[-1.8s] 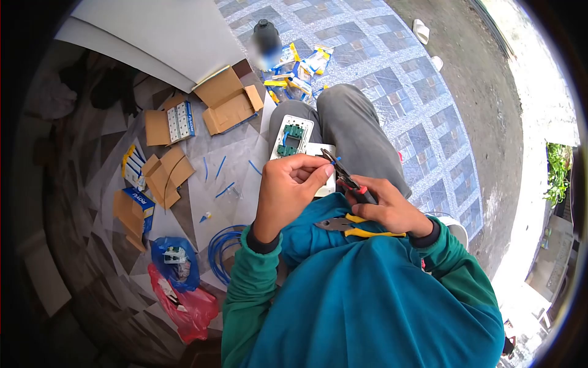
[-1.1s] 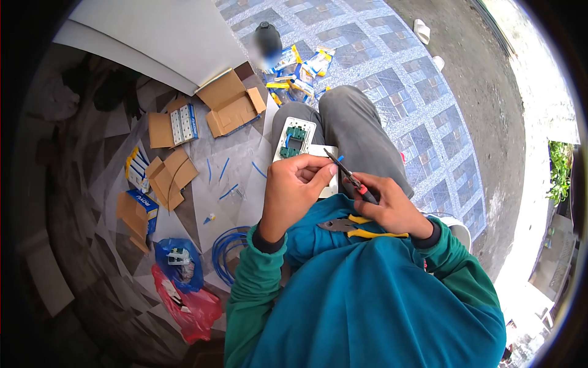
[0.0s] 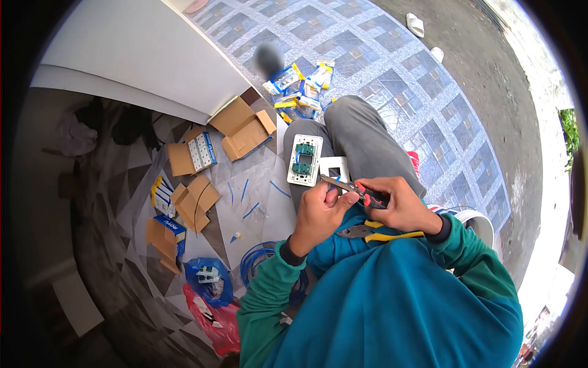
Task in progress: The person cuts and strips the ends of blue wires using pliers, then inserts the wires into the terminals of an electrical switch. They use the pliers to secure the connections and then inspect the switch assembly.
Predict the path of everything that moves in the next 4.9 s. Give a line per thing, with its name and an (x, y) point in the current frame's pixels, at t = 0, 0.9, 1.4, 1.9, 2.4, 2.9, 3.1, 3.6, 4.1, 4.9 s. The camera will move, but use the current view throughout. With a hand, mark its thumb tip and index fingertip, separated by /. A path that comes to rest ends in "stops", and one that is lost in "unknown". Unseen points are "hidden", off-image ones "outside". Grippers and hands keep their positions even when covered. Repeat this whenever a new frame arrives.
short blue wire: (334, 183) (327, 179) (326, 196) (333, 197) (339, 179) (318, 184) (318, 182) (317, 181) (326, 175) (320, 184)
red and black wire stripper: (356, 191) (390, 160) (381, 165) stops
white and green switch assembly: (305, 159) (305, 159) (305, 159) (305, 159) (305, 159) (301, 172) (299, 170) (294, 170) (290, 170) (281, 169)
left hand: (354, 195)/(344, 191) (322, 178)/(335, 185) (312, 180)/(330, 173) (329, 199)/(343, 193) (306, 150)/(292, 143) (292, 166)/(290, 163) (290, 169)/(288, 162) stops
right hand: (373, 211)/(356, 187) (392, 185)/(382, 161) (377, 179)/(383, 152) (339, 205)/(335, 205) (345, 184)/(342, 178) (326, 191)/(323, 187) (326, 190)/(322, 186) (327, 189)/(322, 185) (328, 178)/(327, 173) (327, 195)/(324, 191)

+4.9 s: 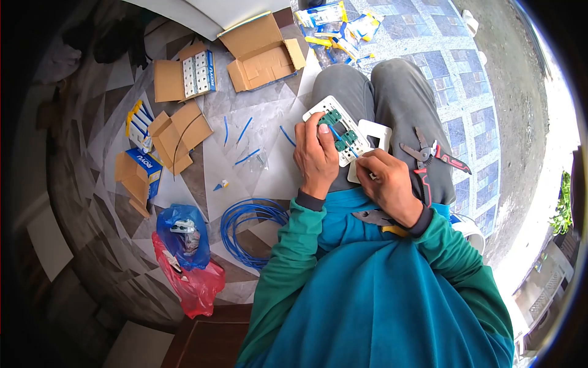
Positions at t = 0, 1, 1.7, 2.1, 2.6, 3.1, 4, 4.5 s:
short blue wire: (356, 155) (395, 119) (460, 136) (471, 147) (468, 150) (465, 150) (468, 143) (445, 178)
red and black wire stripper: (429, 155) (424, 158) (479, 156) (475, 160) (473, 163) (476, 163) (472, 155) (448, 178)
white and green switch assembly: (338, 131) (380, 143) stops
left hand: (325, 126)/(321, 113) (395, 125)/(393, 111) (465, 138)/(465, 132) (473, 149)/(474, 142) (471, 151)/(473, 144) (473, 150)/(473, 144) (474, 147)/(471, 139) (448, 159)/(450, 149)
right hand: (361, 170)/(362, 165) (414, 186)/(447, 149) (472, 181)/(466, 151) (470, 183)/(463, 171) (470, 186)/(465, 177) (472, 185)/(470, 179) (466, 165)/(466, 154) (434, 199)/(454, 159)

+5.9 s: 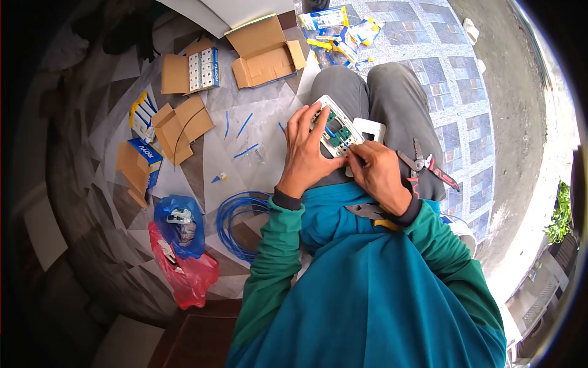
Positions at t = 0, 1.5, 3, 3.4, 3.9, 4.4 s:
short blue wire: (350, 150) (368, 171) (364, 165) (368, 167) (360, 172) (368, 185)
left hand: (341, 154)/(327, 106) (343, 173)/(346, 165) (352, 172)/(344, 186) (353, 172)/(360, 187) (342, 172)/(367, 167) (348, 180)/(365, 186)
right hand: (351, 156)/(353, 155) (363, 177)/(362, 170) (373, 171)/(385, 176) (382, 171)/(390, 174) (393, 177)/(403, 169) (375, 189)/(373, 185)

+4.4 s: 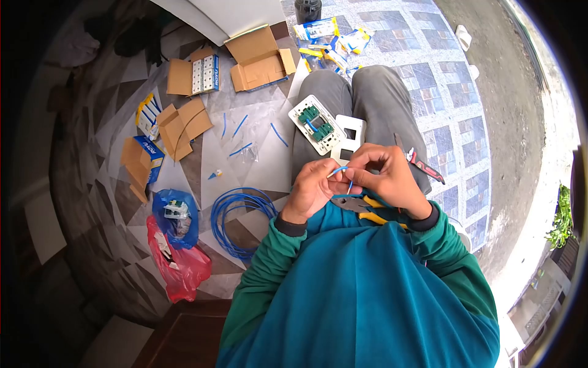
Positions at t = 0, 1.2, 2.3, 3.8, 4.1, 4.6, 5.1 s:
white and green switch assembly: (317, 124) (317, 124) (317, 124) (307, 155) (307, 156) (310, 161) (310, 169)
left hand: (324, 165)/(341, 172) (344, 163)/(343, 146) (345, 167)/(342, 152) (261, 132)/(295, 114) (262, 134)/(295, 116) (270, 144)/(299, 123) (269, 168)/(303, 124)
right hand: (351, 173)/(349, 170) (354, 168)/(349, 166) (361, 164)/(355, 162) (340, 166)/(325, 146) (340, 171)/(321, 154) (342, 173)/(324, 158) (339, 177)/(339, 170)

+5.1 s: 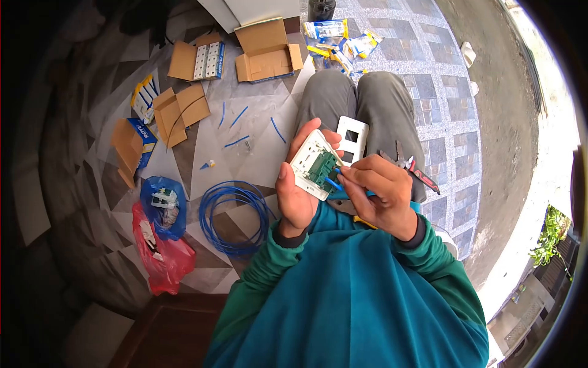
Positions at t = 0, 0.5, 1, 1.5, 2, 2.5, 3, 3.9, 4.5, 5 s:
short blue wire: (340, 172) (338, 181) (335, 183) (353, 220) (349, 207) (333, 195) (307, 194) (277, 169) (279, 168) (285, 170)
yellow-handled pliers: (358, 215) (358, 215) (358, 215) (358, 215) (358, 215) (359, 213) (360, 211) (362, 228) (371, 219) (397, 228)
white and green switch assembly: (318, 167) (321, 171) (313, 172) (339, 203) (331, 195) (316, 195) (289, 195) (258, 178) (263, 174) (261, 181)
left hand: (277, 162)/(314, 121) (268, 174)/(313, 128) (264, 184)/(295, 129) (299, 190)/(331, 177) (306, 184)/(318, 155) (270, 203)/(298, 163) (279, 212)/(296, 170) (244, 176)/(264, 151) (245, 172)/(264, 145) (238, 171)/(261, 136)
right hand: (346, 178)/(347, 171) (343, 189)/(343, 182) (337, 194)/(339, 175) (354, 204)/(341, 161) (336, 230)/(332, 184) (337, 223)/(331, 186) (380, 229)/(383, 223) (397, 250)/(380, 238) (378, 262)/(387, 237) (385, 259)/(387, 239)

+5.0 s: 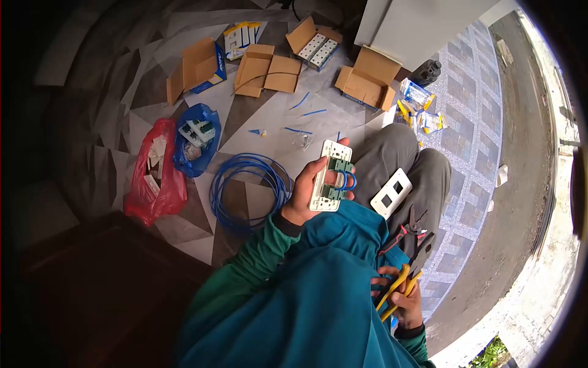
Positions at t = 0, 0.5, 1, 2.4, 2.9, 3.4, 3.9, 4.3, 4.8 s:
short blue wire: (354, 181) (361, 198) (366, 221) (354, 237) (363, 243) (362, 227) (364, 228) (356, 221) (358, 233)
yellow-handled pliers: (408, 273) (388, 249) (389, 253) (392, 219) (401, 220) (386, 263) (386, 265) (383, 257) (386, 252)
white and green switch assembly: (333, 177) (338, 187) (348, 209) (355, 221) (350, 228) (344, 215) (348, 217) (340, 209) (358, 222)
left hand: (320, 156)/(347, 143) (343, 168)/(358, 153) (363, 211)/(372, 175) (335, 229)/(350, 173) (359, 217)/(370, 211) (358, 202)/(365, 187) (357, 203)/(365, 187) (335, 187)/(354, 177) (354, 235)/(368, 202)
right hand: (390, 293)/(396, 278) (392, 280)/(386, 258) (397, 279)/(388, 260) (377, 240)/(376, 232) (393, 244)/(395, 233) (398, 286)/(385, 267) (401, 291)/(388, 273) (395, 284)/(388, 265) (383, 271)/(395, 242)

